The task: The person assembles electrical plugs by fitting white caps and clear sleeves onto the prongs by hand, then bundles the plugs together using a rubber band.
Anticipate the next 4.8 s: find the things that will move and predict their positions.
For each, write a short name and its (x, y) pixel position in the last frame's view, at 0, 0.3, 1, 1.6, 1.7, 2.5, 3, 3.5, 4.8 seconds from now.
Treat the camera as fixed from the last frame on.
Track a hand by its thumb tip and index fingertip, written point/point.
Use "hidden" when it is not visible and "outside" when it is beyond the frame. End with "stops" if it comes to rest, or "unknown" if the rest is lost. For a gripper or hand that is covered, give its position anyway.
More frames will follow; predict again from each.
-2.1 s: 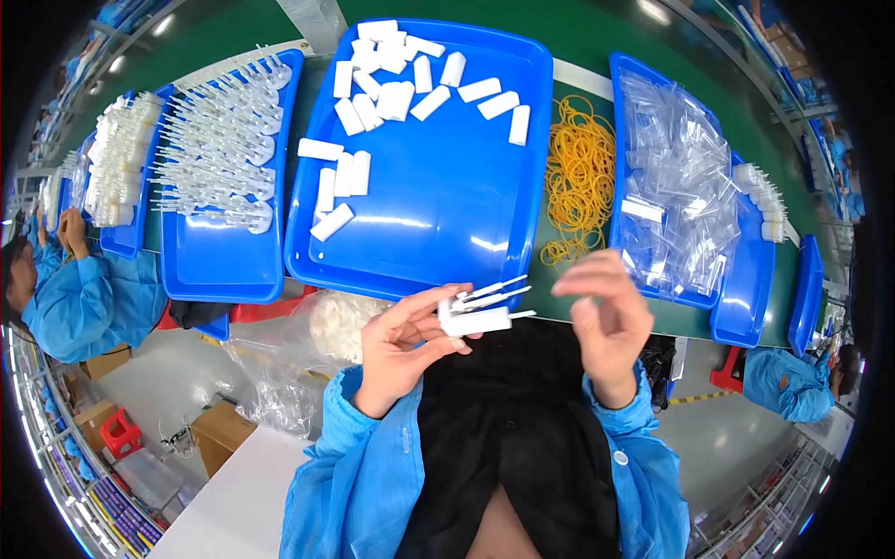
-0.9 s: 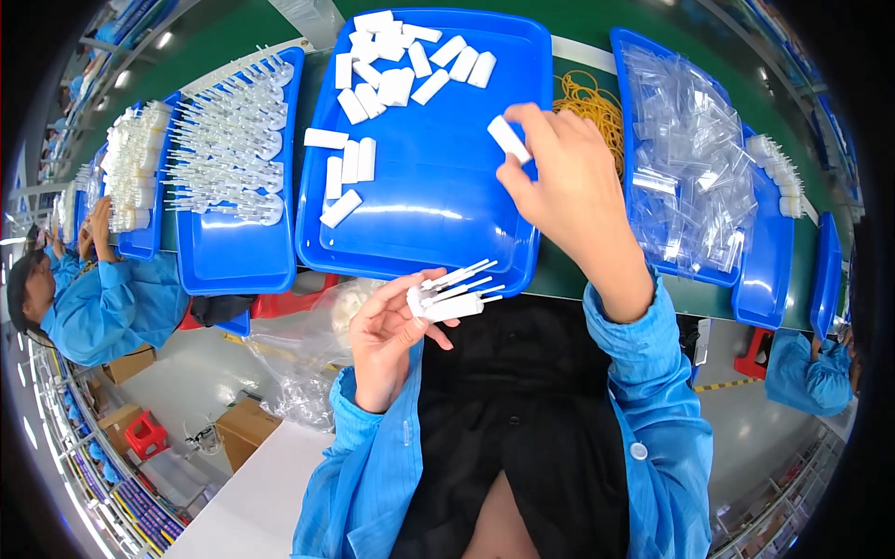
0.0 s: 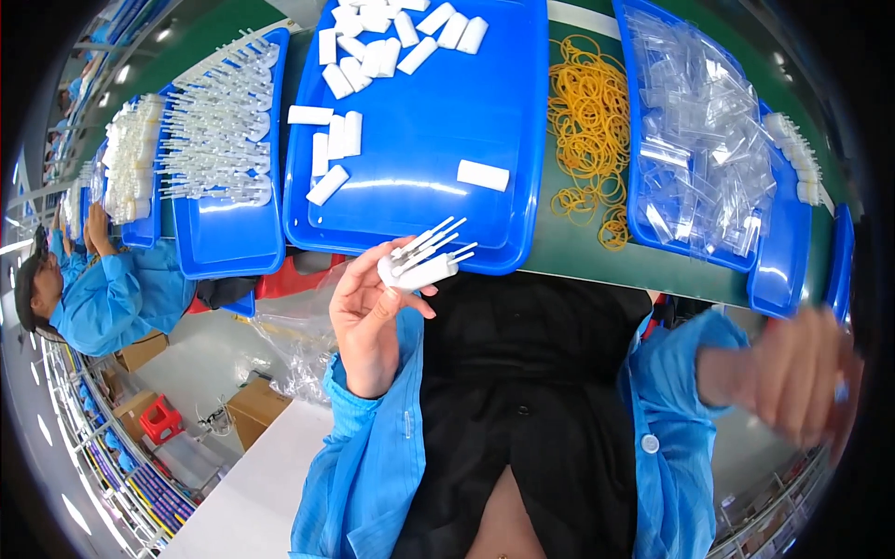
bunch of white pronged plug parts: (415, 263) (413, 271) (392, 271) (406, 264) (402, 265) (439, 279) (432, 279) (380, 287) (433, 262)
white plastic cap: (482, 175) (482, 175) (482, 175) (480, 187) (492, 204) (492, 258) (441, 291) (383, 296) hidden
white plastic cap: (352, 133) (352, 133) (352, 133) (352, 133) (352, 133) (352, 133) (352, 133) (352, 133) (526, 232)
left hand: (394, 289)/(385, 243) (396, 296)/(387, 249) (380, 300)/(364, 246) (389, 295)/(376, 243) (380, 296)/(373, 251) (428, 318)/(412, 270) (429, 322)/(411, 259) (369, 320)/(358, 264) (419, 299)/(402, 243)

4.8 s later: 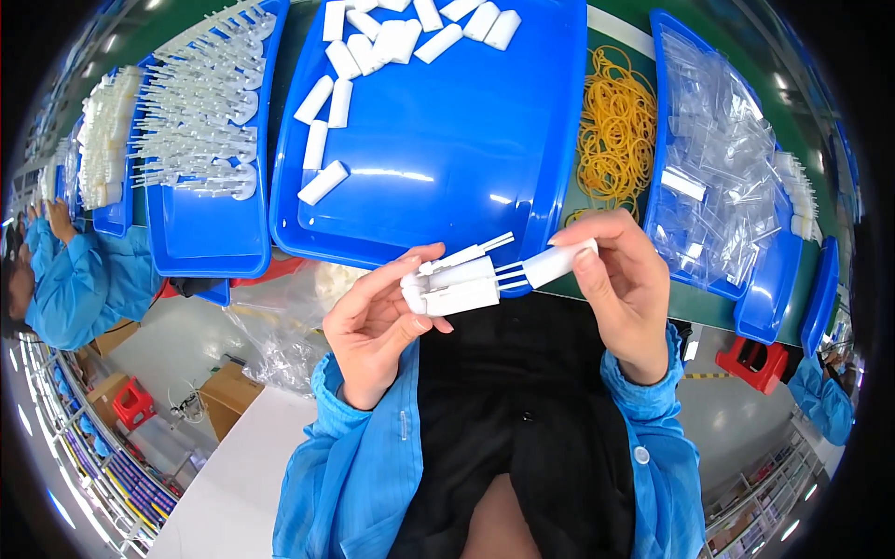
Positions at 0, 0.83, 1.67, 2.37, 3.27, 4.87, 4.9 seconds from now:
bunch of white pronged plug parts: (447, 279) (432, 280) (346, 295) (443, 278) (392, 278) (499, 288) (500, 288)
white plastic cap: (557, 263) (448, 291) hidden hidden hidden hidden hidden
white plastic cap: (323, 183) (323, 183) (343, 186) (532, 253) hidden hidden hidden
white plastic cap: (439, 43) (439, 43) (439, 43) (439, 43) (439, 43) (565, 276) (564, 279)
left hand: (430, 319)/(413, 256) (434, 324)/(411, 268) (299, 328)/(309, 287) (434, 327)/(402, 268) (366, 318)/(360, 266) (483, 340)/(469, 283) (483, 338)/(468, 281)
right hand: (577, 258)/(564, 238) (472, 282)/(464, 267) (384, 199)/(365, 182) (568, 228)/(545, 221) (485, 84)/(457, 48) (584, 267)/(575, 254) (584, 266)/(576, 256)

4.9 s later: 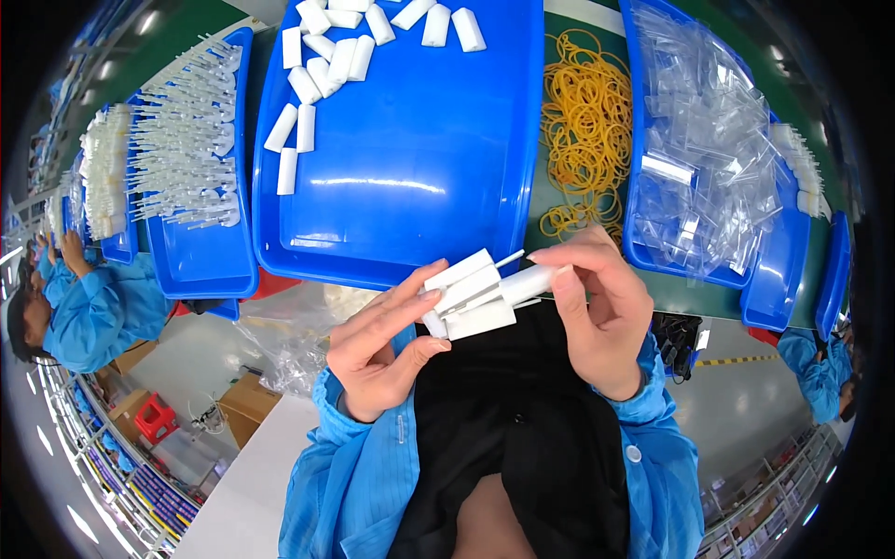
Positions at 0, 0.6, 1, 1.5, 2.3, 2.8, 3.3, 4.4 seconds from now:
bunch of white pronged plug parts: (467, 296) (484, 297) (500, 300) (501, 294) (469, 300) (456, 304) (452, 297) (444, 298)
white plastic cap: (530, 284) (546, 288) (518, 304) hidden hidden hidden hidden hidden
clear plastic sleeve: hidden hidden hidden hidden (585, 309) (551, 306) (517, 309) (499, 324)
left hand: (454, 347)/(433, 292) (471, 345)/(456, 292) (475, 339)/(462, 288) (460, 325)/(459, 268) (439, 329)/(442, 289) (442, 334)/(440, 291) (439, 330)/(433, 286) (471, 339)/(463, 314)
right hand: (551, 269)/(542, 259) (565, 282)/(558, 269) (539, 315)/(548, 298) (632, 228)/(671, 208) (609, 305)/(628, 281) (577, 311)/(587, 280) (542, 319)/(554, 294) (520, 336)/(534, 317)

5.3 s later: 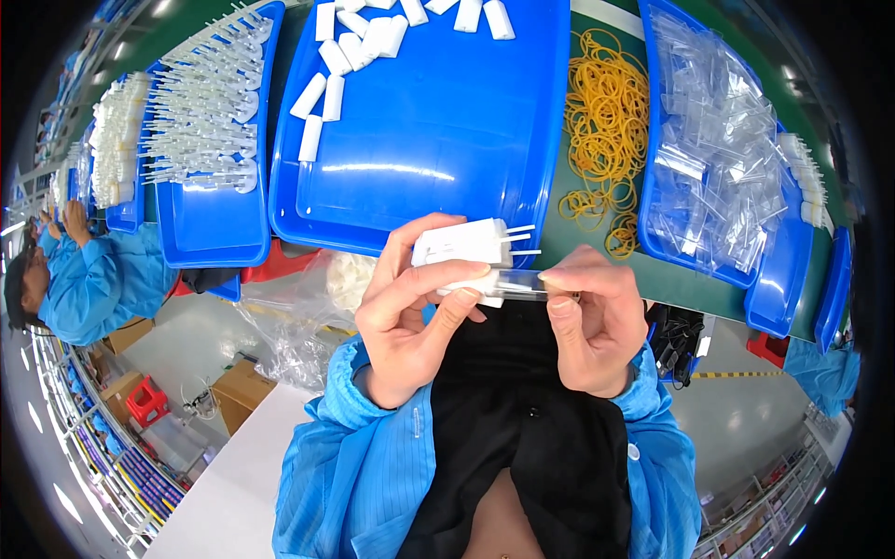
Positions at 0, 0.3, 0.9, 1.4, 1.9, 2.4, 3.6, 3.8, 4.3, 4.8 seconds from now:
bunch of white pronged plug parts: (461, 257) (482, 270) (493, 294) (498, 300) (498, 284) (493, 284) (481, 277) stops
clear plastic sleeve: (515, 285) (553, 275) (544, 295) (520, 311) hidden hidden hidden hidden hidden hidden
clear plastic sleeve: hidden hidden hidden hidden hidden hidden (549, 283) (535, 292) (531, 300) (523, 295)
left hand: (477, 291)/(480, 262) (450, 308)/(448, 249) (458, 328)/(462, 271) (468, 326)/(468, 258) (464, 311)/(461, 242) (448, 295)/(464, 246) (473, 317)/(465, 275) (478, 320)/(479, 281) (493, 320)/(488, 295) (487, 312)/(490, 285)
right hand: (543, 297)/(553, 275) (576, 277)/(580, 253) (575, 293)/(570, 264) (536, 330)/(547, 300) (612, 262)/(633, 220) (678, 164)/(698, 156) (571, 290)/(579, 265) (561, 310)/(576, 283) (565, 313)/(559, 287) (566, 307)/(564, 280)

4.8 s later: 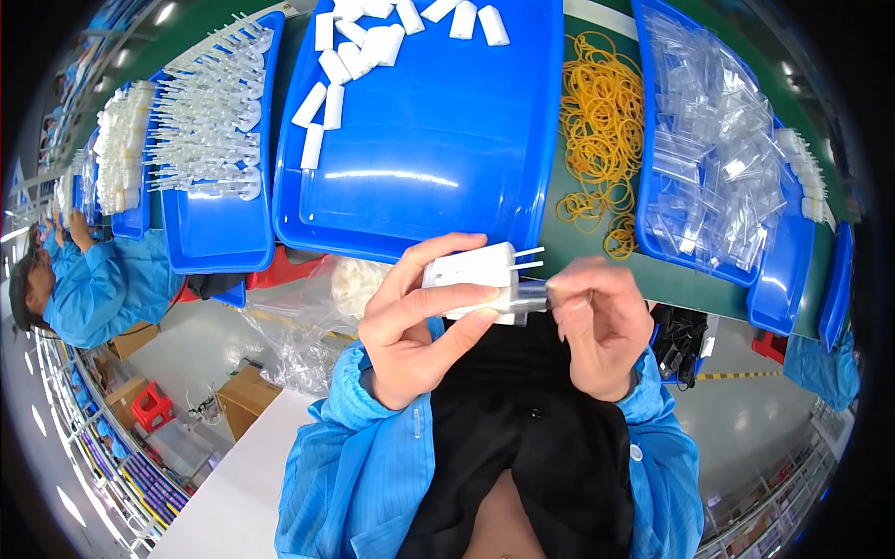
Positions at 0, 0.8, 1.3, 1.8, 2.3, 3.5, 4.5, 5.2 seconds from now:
bunch of white pronged plug parts: (473, 279) (498, 296) (504, 293) (495, 295) (503, 299) (496, 283) stops
clear plastic sleeve: (520, 296) (556, 302) (534, 314) hidden hidden hidden hidden hidden
clear plastic sleeve: hidden hidden hidden hidden hidden (675, 222) (572, 288) (557, 294)
left hand: (486, 314)/(488, 286) (471, 334)/(471, 270) (484, 331)/(479, 257) (462, 327)/(464, 261) (462, 311)/(476, 256) (466, 315)/(468, 263) (474, 325)/(469, 278) (478, 327)/(479, 292)
right hand: (563, 307)/(560, 280) (575, 311)/(570, 273) (538, 335)/(547, 303) (695, 197)/(717, 192) (681, 188)/(708, 197) (669, 236)/(685, 200) (589, 289)/(584, 269) (569, 301)/(574, 275)

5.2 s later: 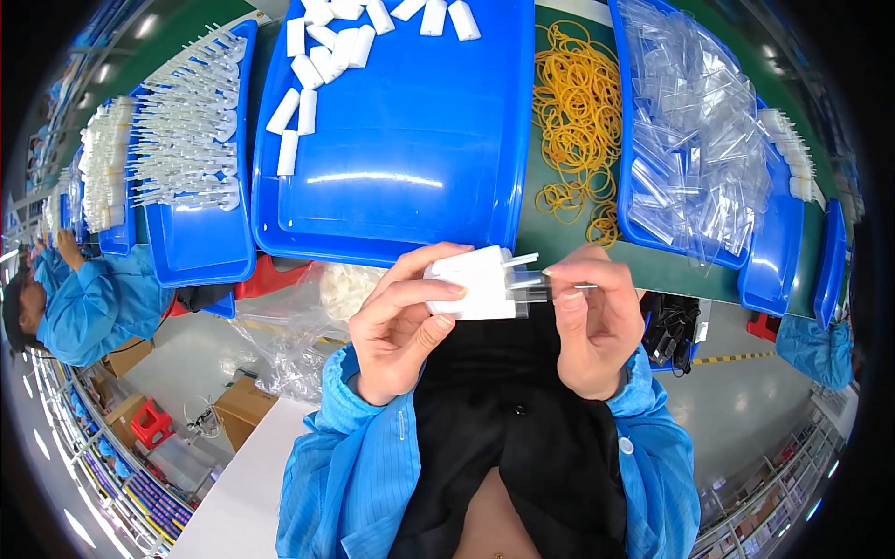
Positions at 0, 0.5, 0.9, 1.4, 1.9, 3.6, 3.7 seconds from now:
clear plastic sleeve: (538, 286) (511, 299) (504, 300) (510, 299) (538, 286) hidden hidden
clear plastic sleeve: hidden hidden hidden hidden hidden (631, 268) (608, 274)
left hand: (460, 325)/(458, 288) (484, 319)/(476, 295) (482, 319)/(474, 296) (452, 321)/(455, 279) (463, 332)/(449, 254) (464, 320)/(459, 261) (464, 320)/(460, 265)
right hand: (551, 293)/(555, 266) (534, 311)/(539, 289) (537, 314)/(531, 293) (533, 300)/(530, 285) (556, 292)/(549, 265) (673, 260)/(685, 241) (646, 271)/(657, 251)

